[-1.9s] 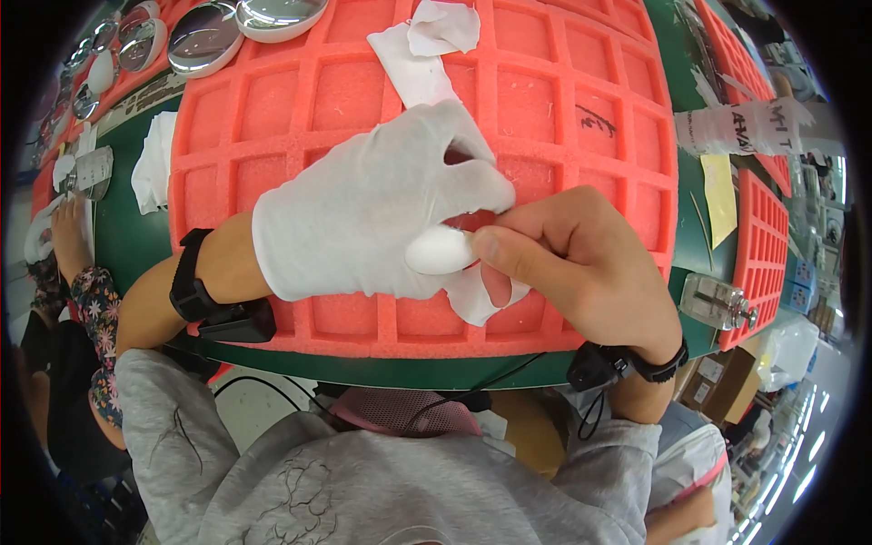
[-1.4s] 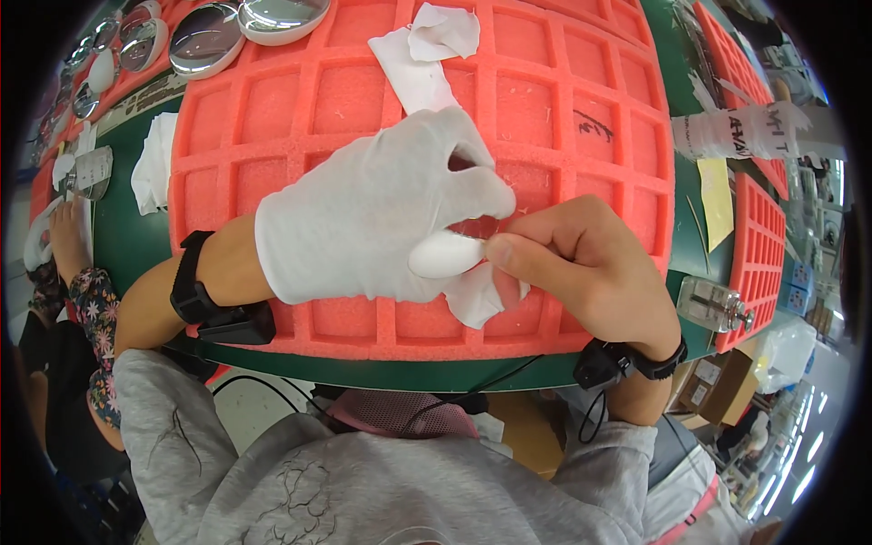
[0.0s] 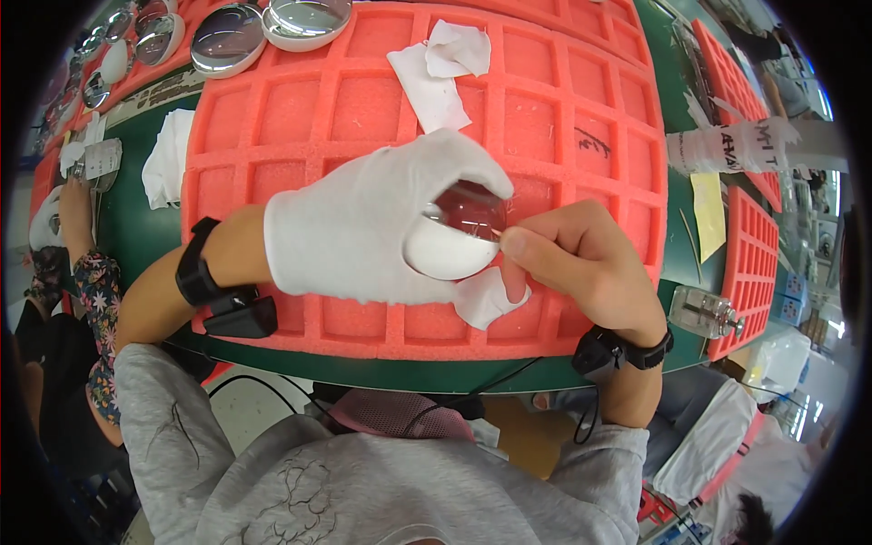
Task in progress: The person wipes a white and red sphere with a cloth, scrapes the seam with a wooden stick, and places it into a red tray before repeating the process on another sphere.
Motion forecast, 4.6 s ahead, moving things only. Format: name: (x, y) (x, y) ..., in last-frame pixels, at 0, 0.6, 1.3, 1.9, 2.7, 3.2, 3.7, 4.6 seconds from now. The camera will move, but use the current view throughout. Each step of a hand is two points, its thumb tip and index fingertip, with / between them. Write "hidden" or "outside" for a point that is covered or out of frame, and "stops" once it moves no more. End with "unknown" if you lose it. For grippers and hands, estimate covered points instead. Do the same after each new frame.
half-white, half-clear glass sphere: (454, 230) (458, 238) (453, 244) (453, 257) (457, 243) (491, 244) (502, 236) hidden
thin wooden stick: (496, 234) (493, 247) (463, 251) (473, 253) (486, 257) hidden hidden hidden
left hand: (446, 283)/(494, 205) (444, 266)/(497, 214) (443, 265)/(492, 214) (445, 276)/(477, 254) (453, 259)/(494, 224) (489, 274)/(496, 218) (494, 273)/(492, 210) (516, 282)/(530, 207)
right hand: (503, 248)/(514, 292) (500, 253)/(507, 292) (477, 261)/(488, 298) (498, 257)/(497, 282) (492, 270)/(493, 296) (514, 257)/(520, 298) (517, 239)/(531, 290) (575, 235)/(574, 233)

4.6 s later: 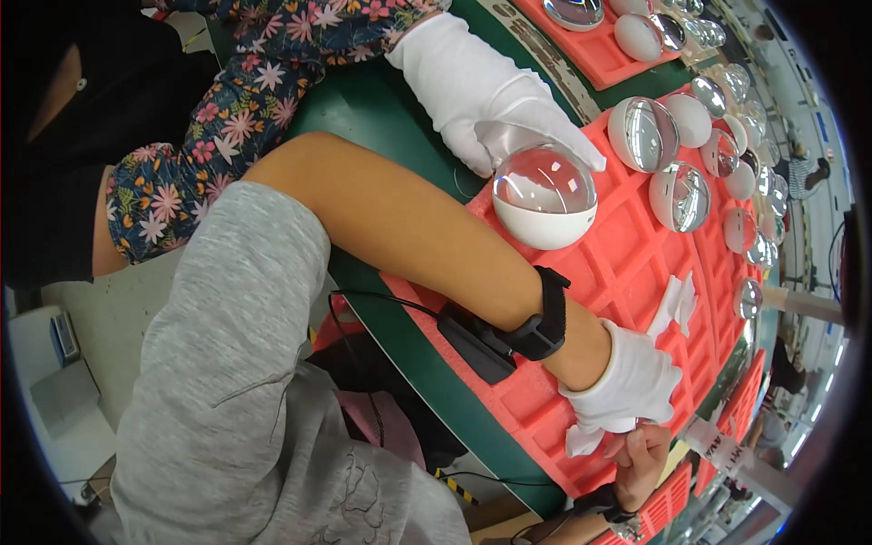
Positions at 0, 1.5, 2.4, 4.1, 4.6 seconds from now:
left hand: (590, 437)/(630, 405) (584, 437)/(634, 411) (589, 430)/(632, 401) (579, 400)/(632, 393) (583, 402)/(632, 387)
right hand: (636, 436)/(629, 432) (702, 475)/(690, 474) (638, 422)/(659, 416) (607, 429)/(615, 428) (616, 425)/(618, 424)

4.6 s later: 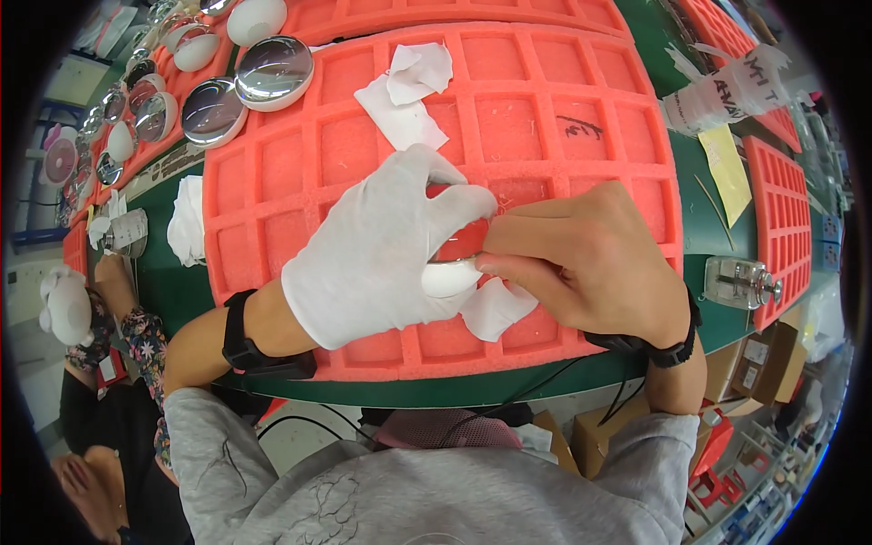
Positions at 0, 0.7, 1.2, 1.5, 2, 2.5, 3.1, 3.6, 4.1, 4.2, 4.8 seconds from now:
half-white, half-clear glass sphere: (450, 253) (448, 254) (452, 254) (449, 261) (453, 249) (453, 254) (495, 239) (502, 209) (488, 214) (487, 213) (496, 243)
left hand: (455, 278)/(476, 206) (453, 282)/(476, 204) (451, 288)/(479, 207) (454, 281)/(482, 209) (448, 285)/(476, 203) (459, 284)/(484, 208) (494, 257)/(482, 205) (517, 226)/(512, 180) (515, 232)/(487, 199) (503, 243)/(482, 196) (495, 296)/(510, 208)
right hand: (498, 265)/(505, 258) (494, 268)/(506, 259) (495, 263)/(508, 256) (485, 273)/(503, 265) (506, 258)/(514, 250) (493, 261)/(512, 262) (515, 233)/(525, 207) (547, 201)/(525, 179) (570, 145)/(578, 150) (564, 161)/(589, 165) (540, 248)/(550, 216)

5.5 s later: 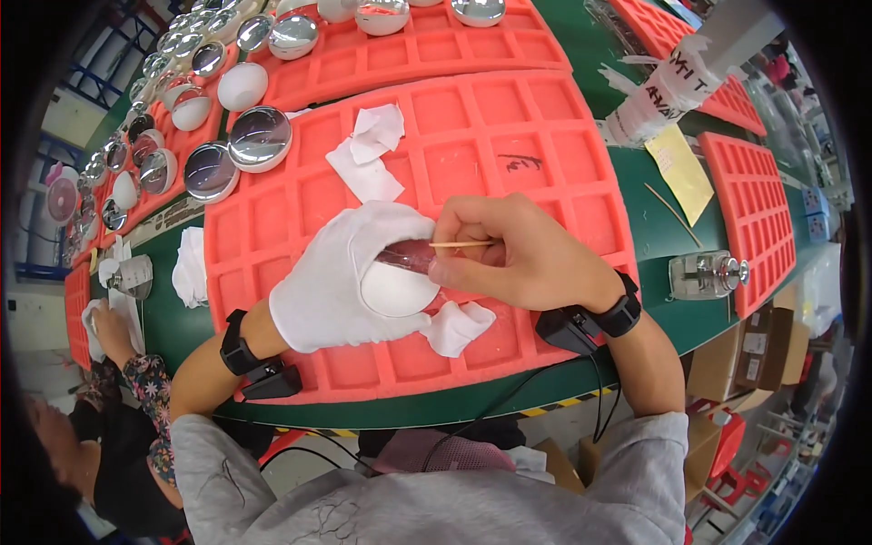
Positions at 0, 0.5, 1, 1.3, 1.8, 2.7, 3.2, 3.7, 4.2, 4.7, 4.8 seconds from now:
thin wooden stick: (470, 244) (499, 213) (508, 172) (509, 178) (502, 246) (433, 280) (432, 289) (423, 290) (419, 283) (426, 288) (424, 288)
left hand: (421, 322)/(428, 232) (426, 340)/(426, 227) (434, 350)/(445, 250) (436, 325)/(437, 239) (427, 325)/(430, 240) (417, 324)/(428, 246) (420, 314)/(434, 251) stops
right hand: (453, 256)/(456, 264) (496, 189)/(474, 188) (492, 195)/(487, 237) (484, 195)/(481, 236) (491, 211)/(440, 194) (452, 284)/(455, 285) (450, 294)/(455, 300) (439, 292)/(455, 305) (436, 283)/(449, 308) stops

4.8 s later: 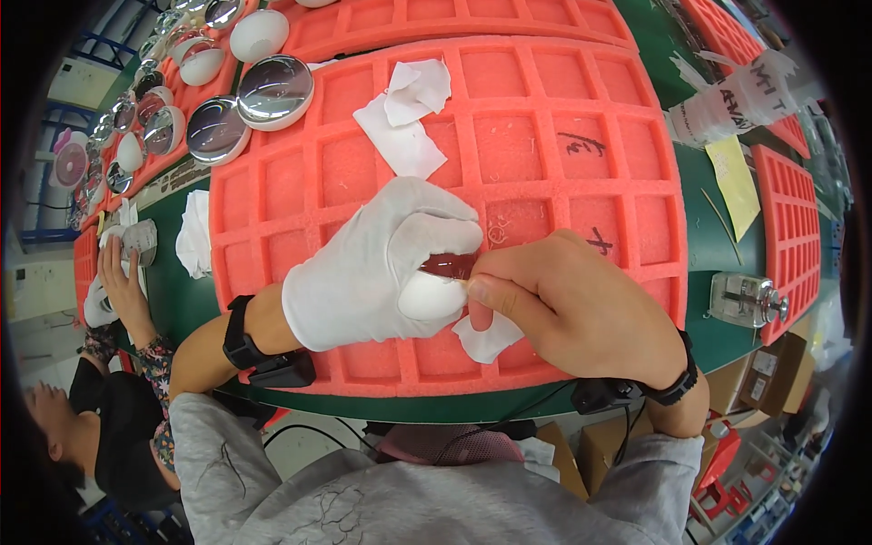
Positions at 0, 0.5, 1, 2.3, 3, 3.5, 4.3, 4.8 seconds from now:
half-white, half-clear glass sphere: (436, 282) (437, 283) (439, 291) (439, 280) (440, 277) (445, 283) stops
right hand: (480, 286)/(489, 311) (478, 281)/(490, 321) (473, 299)/(488, 330) (480, 290)/(493, 326) (475, 272)/(486, 310) (471, 286)/(487, 326) stops

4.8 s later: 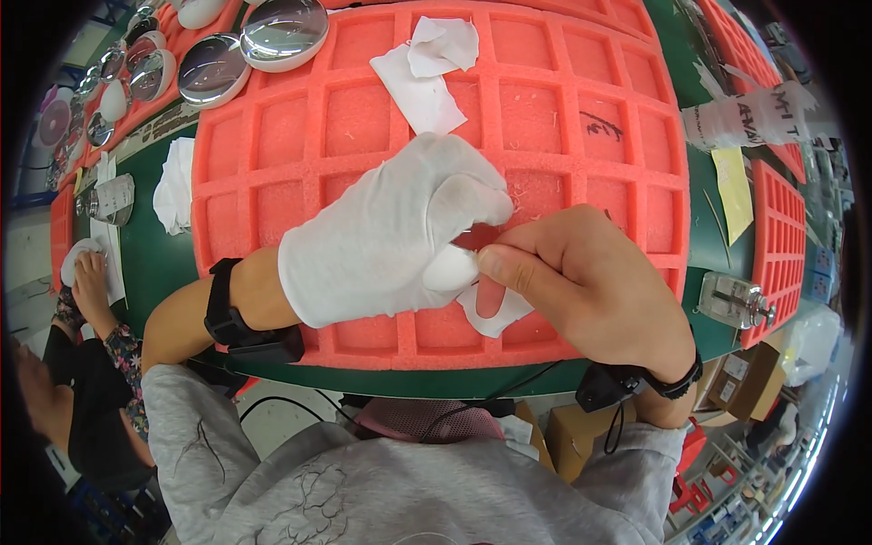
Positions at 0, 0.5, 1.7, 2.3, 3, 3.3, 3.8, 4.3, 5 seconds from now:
half-white, half-clear glass sphere: (456, 258) (463, 252) (466, 255) (461, 240) (470, 244) (475, 245) (493, 245) (496, 239) (458, 250)
thin wooden stick: (474, 253) (491, 255) (474, 242) (549, 248) (540, 241) (543, 235) (519, 237) (550, 220) (603, 191)
left hand: (461, 274)/(498, 216) (458, 276)/(496, 219) (465, 258)/(509, 209) (462, 299)/(497, 186) (472, 252)/(494, 207) (485, 251)/(497, 204) (490, 248)/(486, 211) (493, 237)/(488, 197) (464, 292)/(509, 232)
right hand: (483, 259)/(491, 303) (497, 262)/(500, 310) (490, 249)/(502, 297) (511, 255)/(509, 239) (511, 242)/(514, 224) (514, 239)/(507, 230) (525, 233)/(517, 230) (674, 207)/(651, 213) (593, 196)/(570, 203)

